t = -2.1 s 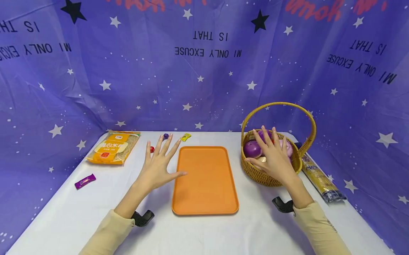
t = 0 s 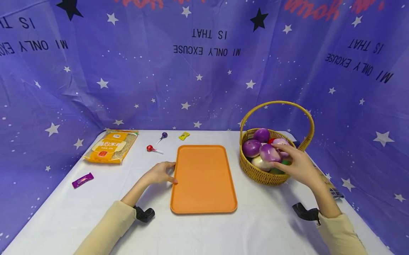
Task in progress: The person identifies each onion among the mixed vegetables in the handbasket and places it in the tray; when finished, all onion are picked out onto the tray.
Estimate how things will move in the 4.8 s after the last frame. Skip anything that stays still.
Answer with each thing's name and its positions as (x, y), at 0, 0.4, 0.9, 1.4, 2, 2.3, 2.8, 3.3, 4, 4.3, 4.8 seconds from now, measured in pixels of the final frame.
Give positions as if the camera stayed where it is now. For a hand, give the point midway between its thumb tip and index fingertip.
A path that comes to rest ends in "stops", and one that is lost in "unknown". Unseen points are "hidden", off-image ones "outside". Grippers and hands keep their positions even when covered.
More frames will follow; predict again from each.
small purple onion: (270, 154) (245, 157) (209, 155) (191, 151) stops
right hand: (271, 156) (246, 160) (208, 156) (189, 150) (185, 148) (185, 149) (185, 150) (186, 150) (210, 154) (231, 155) (248, 147)

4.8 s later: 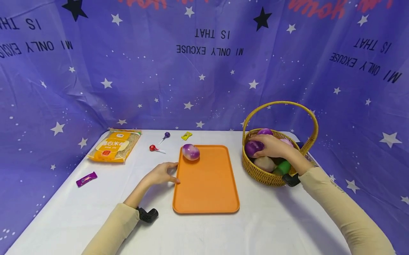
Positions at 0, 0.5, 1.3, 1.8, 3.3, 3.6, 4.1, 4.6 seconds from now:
dark purple onion with pale underside: (254, 148) (254, 148) (256, 147) (239, 156) (208, 149) stops
right hand: (251, 148) (251, 149) (255, 148) (240, 157) (207, 146) (208, 146) (210, 142) (233, 149)

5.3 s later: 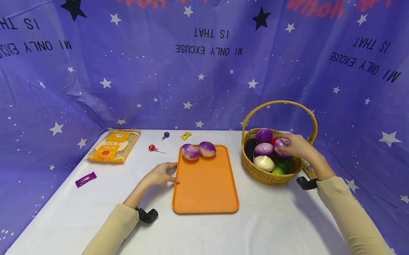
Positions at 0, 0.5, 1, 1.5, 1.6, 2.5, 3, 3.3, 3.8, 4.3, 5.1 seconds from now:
large pale pink onion: (282, 147) (282, 147) (283, 146) (275, 152) (270, 155) (208, 170) (199, 164) (197, 165) (192, 166) (192, 166) (196, 166)
right hand: (274, 144) (279, 145) (279, 144) (273, 151) (269, 154) (205, 168) (196, 162) (195, 161) (195, 162) (197, 165) (203, 163)

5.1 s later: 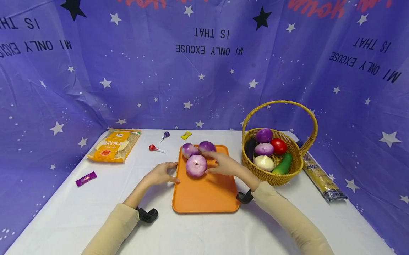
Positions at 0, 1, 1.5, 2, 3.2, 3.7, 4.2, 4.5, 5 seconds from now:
white-topped onion: (264, 163) (264, 163) (262, 163) (262, 162) (239, 160) (223, 162) (216, 160) (214, 161) (213, 163)
right hand: (203, 163) (256, 154) (260, 160) (261, 165) (242, 161) (223, 162) (214, 159) stops

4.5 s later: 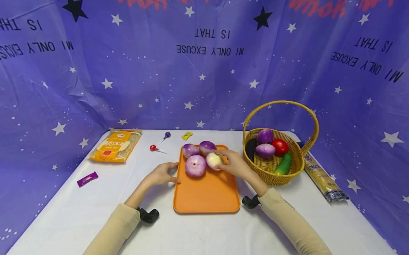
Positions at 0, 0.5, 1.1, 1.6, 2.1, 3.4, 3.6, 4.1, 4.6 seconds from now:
lilac and purple onion: (265, 150) (265, 150) (265, 150) (264, 150) (263, 150) (264, 147) (265, 146) (258, 147) (231, 170)
right hand: (214, 159) (215, 160) (241, 153) (260, 147) (264, 150) (265, 145) (266, 143) (262, 147) (235, 170)

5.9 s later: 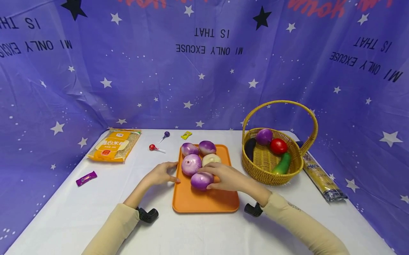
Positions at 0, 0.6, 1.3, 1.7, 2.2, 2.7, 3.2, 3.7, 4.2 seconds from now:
right hand: (202, 182) (200, 183) (199, 181) (213, 177) (248, 147) (256, 133) (261, 135) (262, 138) (263, 139)

